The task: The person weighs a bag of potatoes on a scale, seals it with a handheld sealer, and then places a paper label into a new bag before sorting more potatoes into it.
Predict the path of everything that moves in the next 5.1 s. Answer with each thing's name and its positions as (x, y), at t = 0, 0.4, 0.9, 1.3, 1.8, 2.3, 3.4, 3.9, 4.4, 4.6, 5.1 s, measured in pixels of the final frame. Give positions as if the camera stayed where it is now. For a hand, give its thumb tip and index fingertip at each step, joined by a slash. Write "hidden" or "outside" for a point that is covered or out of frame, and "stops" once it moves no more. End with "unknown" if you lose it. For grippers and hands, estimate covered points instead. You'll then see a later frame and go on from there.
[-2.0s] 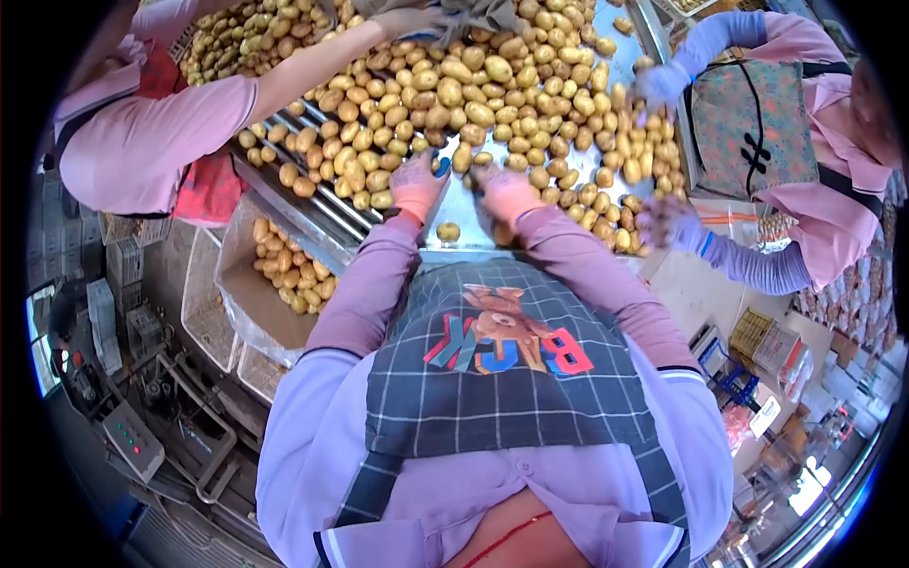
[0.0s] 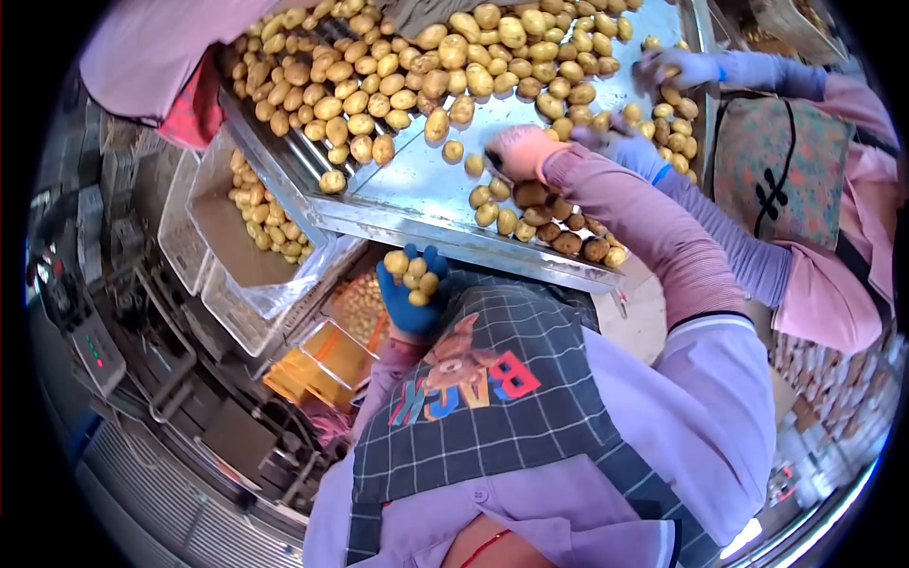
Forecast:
handful of small potatoes: (412, 275) (386, 334) hidden hidden hidden hidden hidden hidden hidden hidden hidden
printed white paper label: hidden hidden hidden hidden (549, 356) (519, 342) (632, 346) (584, 258) (569, 260) (565, 250) (562, 238)
left hand: (436, 274)/(425, 268) (360, 341)/(369, 333) (368, 472)/(364, 482) (442, 468)/(442, 461) (511, 437)/(495, 429) (528, 427)/(529, 405) (519, 470)/(510, 463) (548, 428)/(541, 423) (549, 404)/(542, 400) (550, 405)/(544, 400) (534, 414)/(528, 411)
right hand: (499, 164)/(499, 154) (496, 145)/(503, 131) (332, 372)/(326, 362) (416, 473)/(408, 460) (592, 368)/(586, 358) (580, 386)/(576, 372) (656, 395)/(647, 384) (594, 285)/(589, 282) (571, 272)/(560, 270) (571, 257)/(562, 255) (592, 260)/(582, 254)

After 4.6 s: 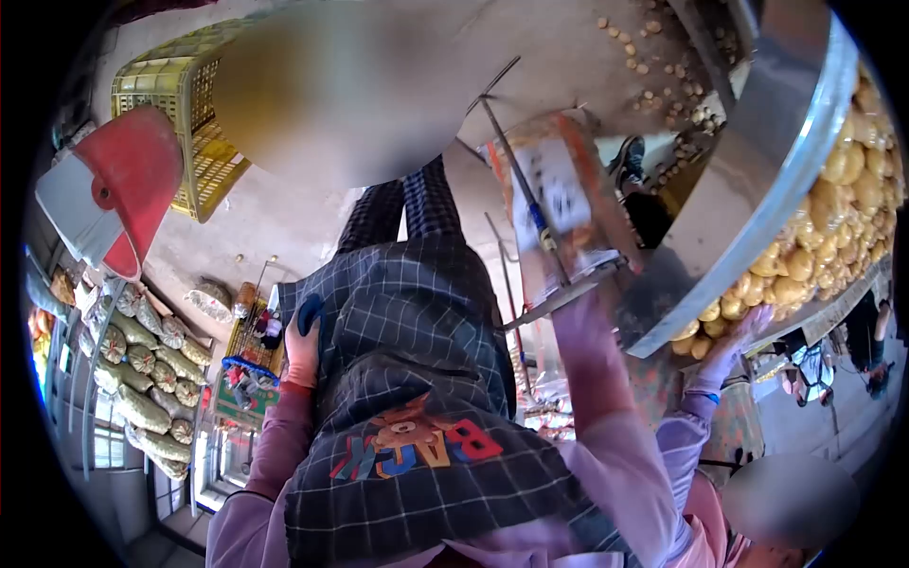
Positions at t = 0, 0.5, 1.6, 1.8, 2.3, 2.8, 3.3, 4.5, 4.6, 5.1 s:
stack of printed paper labels: (75, 206) (75, 206) (88, 232) (94, 220) (99, 228) (104, 245) (99, 247) hidden hidden (93, 197)
thin sheaf of printed labels: hidden hidden hidden hidden hidden hidden hidden (58, 345) (54, 331) (101, 279)
left hand: (317, 318)/(314, 300) (284, 303)/(277, 288) (122, 292)/(100, 270) (120, 281)/(107, 263) (115, 287)/(109, 272) (113, 293)/(92, 285) (110, 296)/(98, 280) (102, 382)/(105, 368) (99, 357)/(100, 348) (90, 267)/(87, 237)
right hand: (574, 226)/(564, 206) (584, 261)/(582, 240) (176, 294)/(176, 272) (170, 295)/(169, 273) (102, 330)/(85, 309) (73, 267)/(77, 253) (55, 282)/(56, 264) unknown

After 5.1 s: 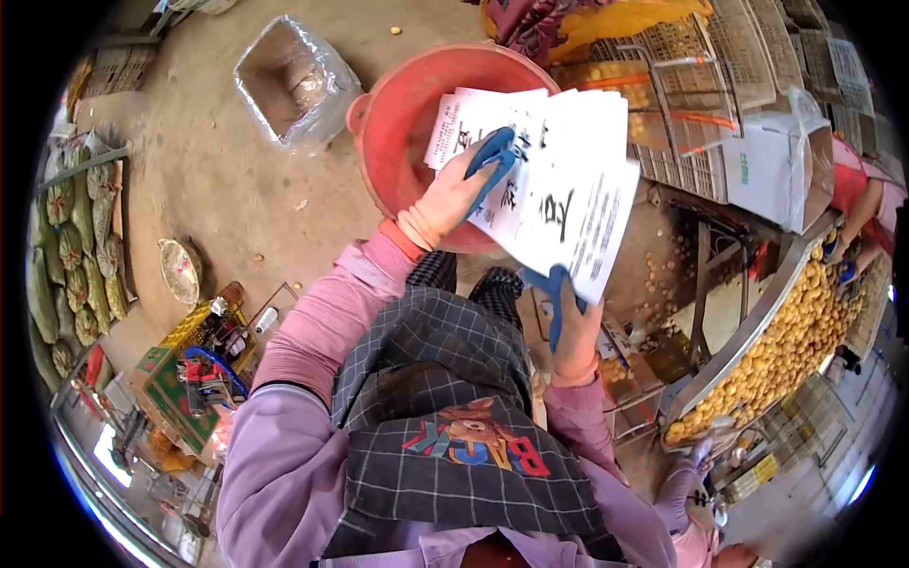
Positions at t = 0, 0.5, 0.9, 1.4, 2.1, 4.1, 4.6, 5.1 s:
printed white paper label: (601, 335) (601, 335) (601, 335) (601, 335) hidden hidden hidden (395, 394)
thin sheaf of printed labels: (561, 216) (663, 241) (577, 310) (482, 171) hidden hidden hidden hidden
clear orange-striped bag of potatoes: (618, 366) (618, 366) (618, 366) (618, 366) (657, 403) (373, 410) (375, 412) (362, 424)
metal bag stand: (625, 372) (625, 372) (625, 372) (625, 372) (613, 369) (389, 339) stops
metal bag stand with clear bag: (572, 433) (572, 433) (572, 433) (572, 433) (572, 433) (437, 460) (396, 471) (396, 471)
left hand: (493, 162)/(503, 136) (569, 257)/(549, 166) (519, 301)/(537, 273) (461, 206)/(480, 210) (652, 329)/(653, 318) (363, 430)/(363, 429) (359, 444)/(360, 437) (348, 454)/(350, 454)
right hand: (559, 274)/(560, 261) (682, 335)/(701, 318) (737, 408)/(730, 349) (546, 363)/(549, 346) (649, 369)/(643, 367) (441, 455)/(447, 448) (323, 416)/(319, 407) (391, 442)/(394, 446)

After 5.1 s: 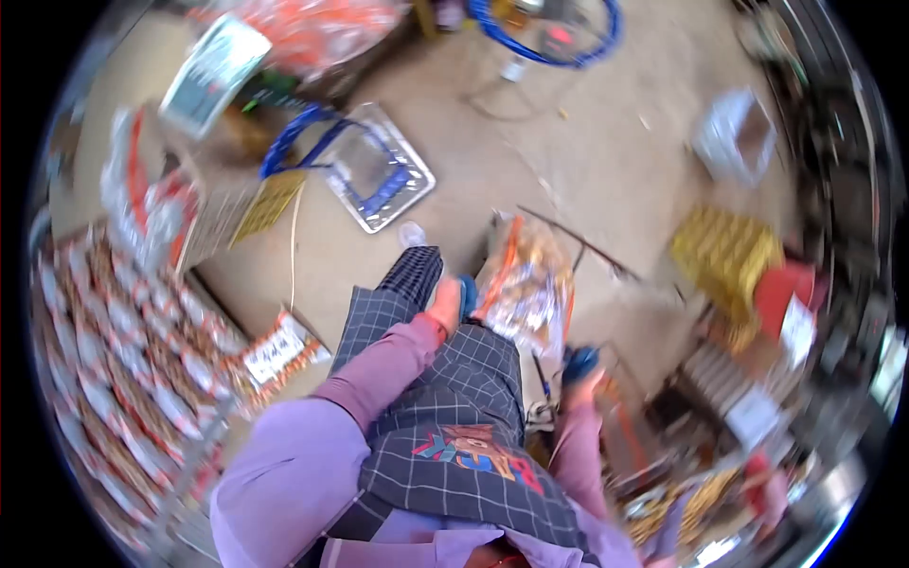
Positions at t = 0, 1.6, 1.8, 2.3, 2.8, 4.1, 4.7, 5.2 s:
printed white paper label: (530, 295) hidden hidden (335, 198) stops
clear orange-striped bag of potatoes: (525, 284) (309, 176) stops
empty clear orange-striped bag: hidden outside (318, 18) (485, 373) (539, 372) (599, 303) (560, 323) (556, 337)
left hand: (463, 285)/(469, 290) (157, 150)/(130, 133) (224, 231)/(187, 183) (390, 437)/(384, 405) (540, 369)/(543, 351) (623, 270)/(629, 268) (542, 361)/(530, 355) (550, 380)/(548, 382)

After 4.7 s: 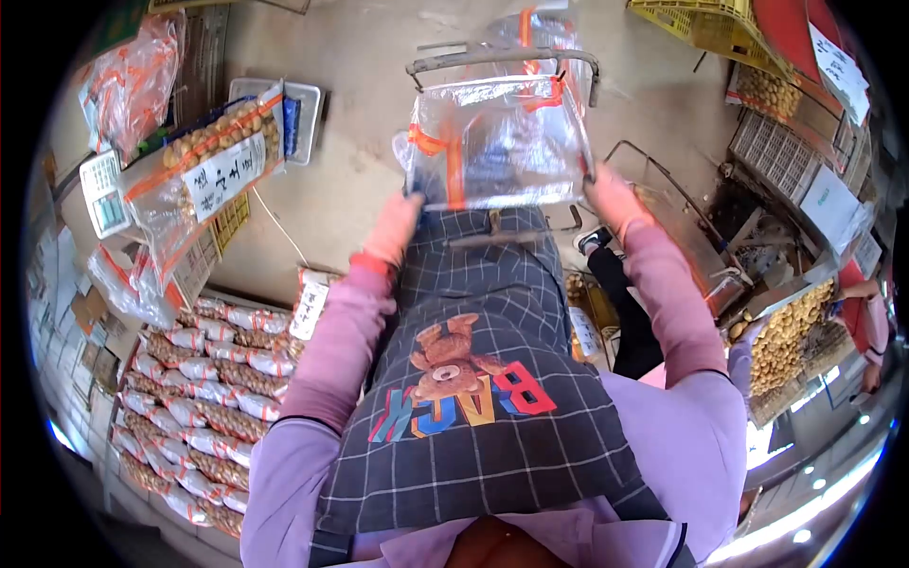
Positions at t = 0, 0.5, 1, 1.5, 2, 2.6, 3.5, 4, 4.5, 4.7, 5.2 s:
metal bag stand: (500, 149) (500, 149) (509, 104) (544, 65) (544, 65) (544, 65) (544, 65) (541, 85) (546, 197) (553, 273) (534, 303)
empty clear orange-striped bag: (497, 139) (503, 157) (492, 136) hidden hidden (499, 122) (499, 122) (488, 124) (522, 286) (546, 338) (560, 387)
handful of potatoes: hidden hidden hidden hidden (179, 207) (186, 254) (357, 285) hidden hidden hidden hidden
left hand: (419, 199)/(416, 197) (445, 217)/(450, 220) (202, 223)/(178, 235) (149, 240)/(153, 229) (162, 222)/(169, 209) (172, 246)/(177, 224) (345, 246)/(376, 239) (174, 288)/(179, 276) (256, 304)/(263, 294) (315, 316)/(320, 298) (294, 308)/(298, 301)
right hand: (586, 179)/(591, 169) (558, 198)/(563, 170) (504, 126)/(526, 90) (132, 266)/(130, 256) (185, 213)/(180, 194) (176, 263)/(176, 234) (341, 286)/(344, 253) (496, 249)/(505, 225) (512, 363)/(516, 354) (499, 374)/(508, 367) (529, 355)/(527, 354)

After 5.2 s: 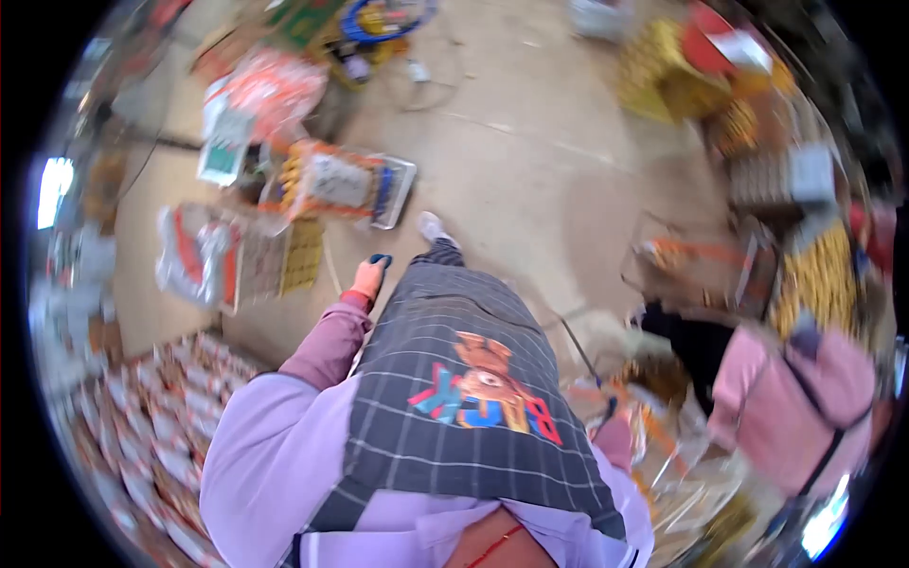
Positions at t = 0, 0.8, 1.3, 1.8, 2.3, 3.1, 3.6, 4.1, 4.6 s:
clear orange-striped bag of potatoes: (324, 182) (324, 182) (324, 182) (324, 182) (307, 195) (279, 122) (261, 148) (244, 167) (242, 178)
blank white paper sheet: hidden outside outside outside (314, 198) (255, 124) (243, 157) (240, 165) (240, 175)
red and black handheld bag sealer: (386, 14) (386, 14) (386, 14) (386, 14) (386, 14) (394, 2) (294, 55) (270, 104) (280, 119)
left hand: (387, 257)/(388, 261) (275, 119)/(286, 123) (236, 201)/(244, 207) (276, 227)/(272, 241) (246, 230)/(245, 234) (264, 115)/(260, 118) (268, 121)/(265, 123) (266, 124)/(262, 122) (247, 211)/(229, 210)
right hand: (608, 392)/(604, 395) (321, 24)/(325, 23) (243, 25)/(255, 23) outside (300, 158)/(308, 159) (383, 1)/outside (286, 45)/(287, 44) (260, 100)/(261, 97) (269, 123)/(270, 113)

